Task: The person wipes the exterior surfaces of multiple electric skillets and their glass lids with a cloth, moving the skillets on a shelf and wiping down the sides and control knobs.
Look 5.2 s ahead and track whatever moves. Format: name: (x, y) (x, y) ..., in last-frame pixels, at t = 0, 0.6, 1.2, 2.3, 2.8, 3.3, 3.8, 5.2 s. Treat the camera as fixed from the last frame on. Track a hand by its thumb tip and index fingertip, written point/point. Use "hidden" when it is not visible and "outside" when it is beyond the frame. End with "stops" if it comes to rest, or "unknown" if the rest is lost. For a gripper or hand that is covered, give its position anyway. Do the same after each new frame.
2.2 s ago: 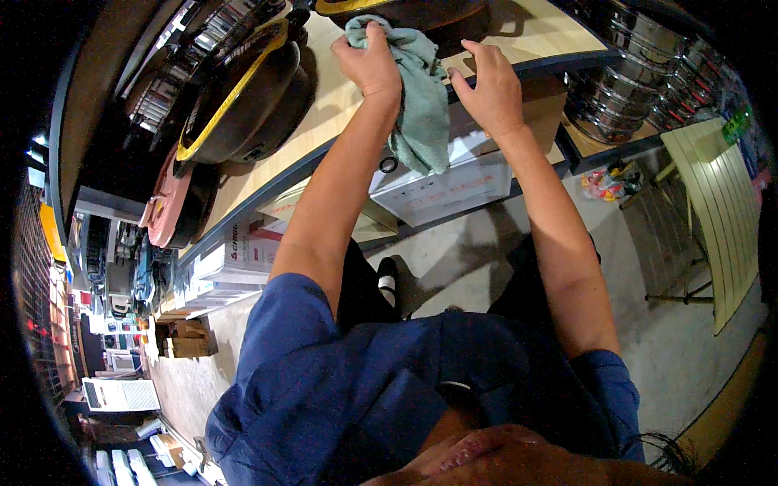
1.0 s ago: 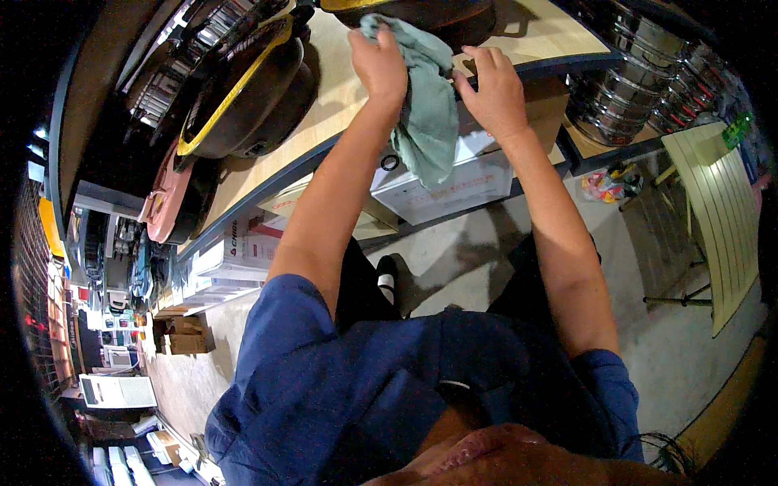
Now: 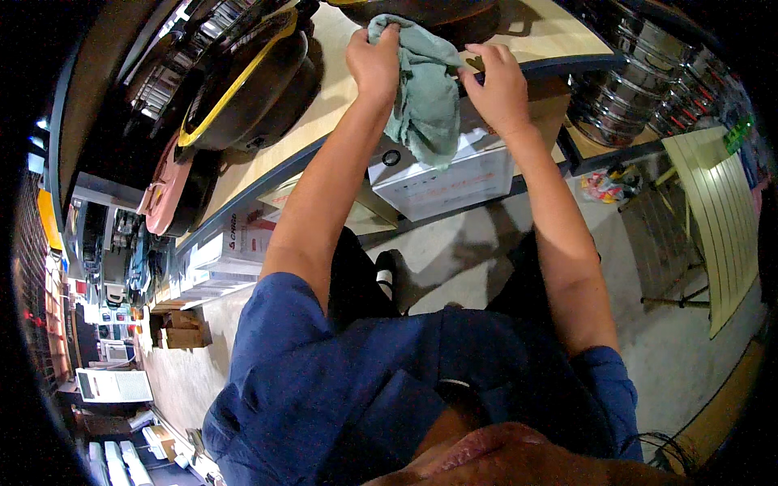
light green cloth: (424, 87) (381, 148) (382, 163) (515, 71) (506, 82) (553, 71) (534, 81) (504, 37)
left hand: (393, 24)/(384, 34) (353, 95)/(356, 99) (320, 114)/(348, 113) (415, 58)/(392, 42) (408, 60)/(387, 42) (405, 61)/(396, 42) (408, 61)/(406, 40) (428, 72)/(445, 46)
right hand: (463, 65)/(474, 47) outside (412, 162)/(398, 68) (463, 60)/(475, 60) (489, 54)/(498, 42) (516, 28)/(523, 27) (506, 57)/(509, 49) (469, 29)/(470, 17)

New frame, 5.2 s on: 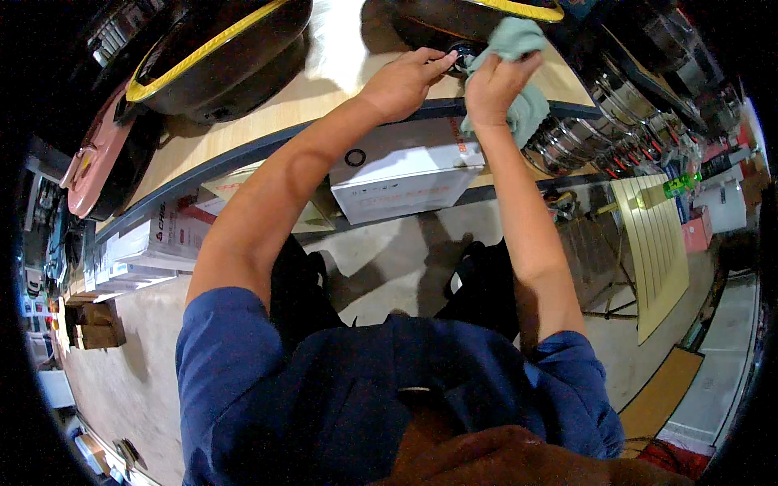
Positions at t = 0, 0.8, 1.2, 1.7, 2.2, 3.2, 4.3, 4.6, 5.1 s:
light green cloth: (517, 70) (485, 59) (477, 58) (514, 97) (522, 104) (505, 110) (515, 85) (503, 89) (472, 80)
black electric skillet with yellow rim: (468, 17) (475, 19) (473, 16) (470, 28) (469, 28) (467, 22) (486, 35) (485, 36) (489, 27)
left hand: (425, 79)/(451, 59) (422, 81)/(448, 61) (420, 81)/(444, 60) (430, 81)/(461, 59) (426, 81)/(455, 59) (427, 70)/(437, 41) (397, 14)/outside outside outside
right hand: (486, 52)/(492, 41) (465, 59)/(471, 45) (461, 63)/(466, 46) (532, 44)/(528, 44) (515, 63)/(521, 68) (496, 71)/(503, 67) (499, 85)/(511, 85) (497, 92)/(507, 92) (445, 73)/(449, 68)

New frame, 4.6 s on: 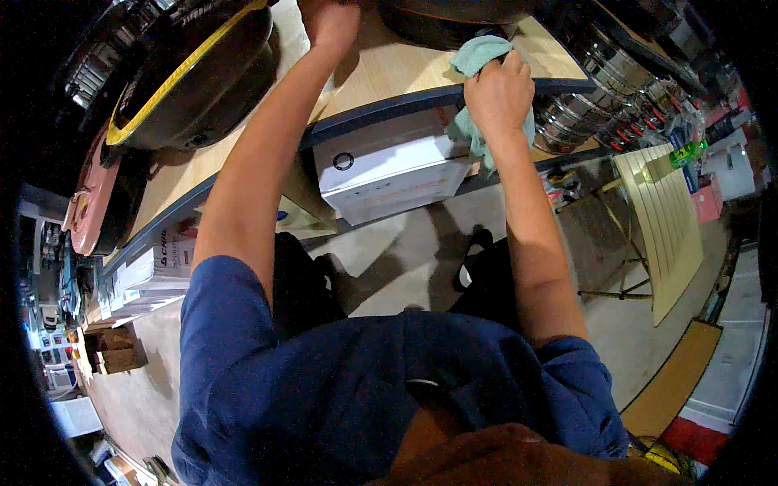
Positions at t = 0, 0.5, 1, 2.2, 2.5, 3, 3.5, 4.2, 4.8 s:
light green cloth: (484, 70) (448, 66) (416, 77) (433, 58) (453, 55) (478, 69) (471, 65) (476, 65) (482, 77)
black electric skillet with yellow rim: (452, 17) (460, 8) (458, 7) (462, 4) (454, 5) (450, 17) stops
right hand: (478, 75)/(488, 73) (418, 63)/(422, 56) (364, 42)/(365, 34) (415, 42)/(423, 33) (449, 41)/(465, 34) (469, 64)/(482, 59) (457, 70)/(469, 66) (454, 65)/(472, 58) (480, 66)/(491, 53)

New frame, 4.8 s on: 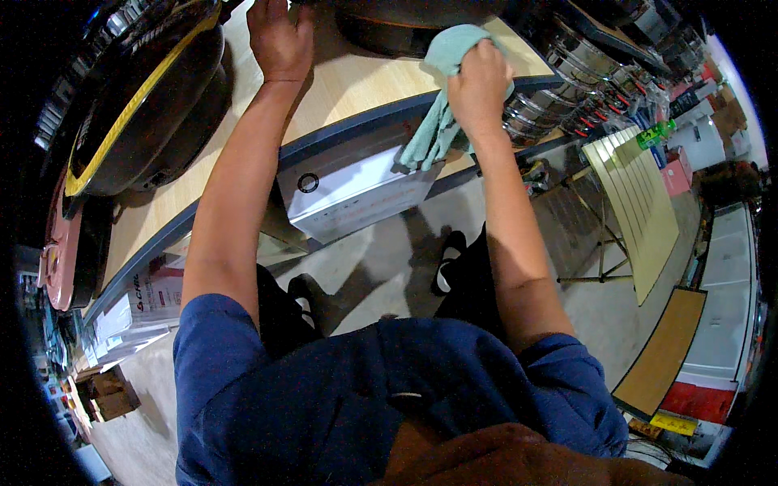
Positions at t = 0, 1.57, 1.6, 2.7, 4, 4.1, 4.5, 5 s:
light green cloth: (450, 83) (435, 38) (429, 36) (481, 86) (397, 88) (397, 92) (392, 97) (445, 74)
black electric skillet with yellow rim: (413, 19) outside outside (410, 13) outside outside outside (412, 10)
left hand: (310, 2)/outside (308, 6)/outside (308, 6)/outside (299, 6)/outside outside outside outside outside
right hand: (448, 71)/(459, 57) (415, 48)/(423, 35) (409, 46)/(417, 34) (500, 22)/(498, 23) (349, 33)/(353, 28) (352, 34)/(356, 29) (338, 53)/(343, 47) (439, 77)/(446, 58)

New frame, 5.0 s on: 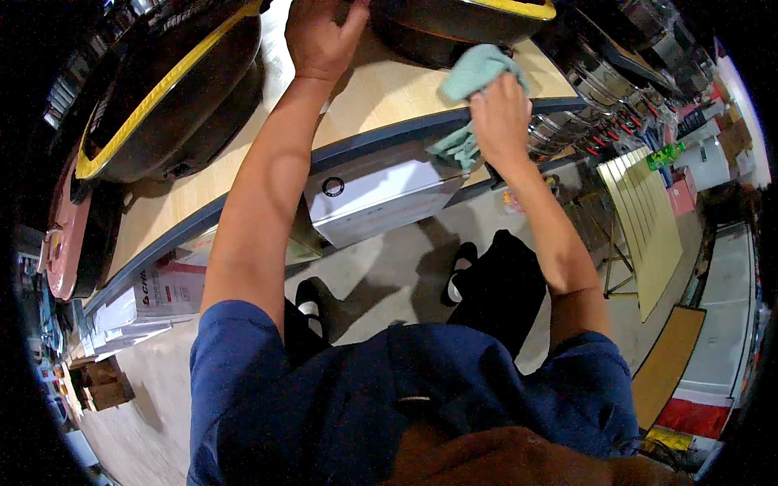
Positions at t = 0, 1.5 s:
light green cloth: (479, 90) (495, 113)
left hand: outside (339, 3)/outside
right hand: (473, 92)/(481, 74) (493, 53)/(496, 59)

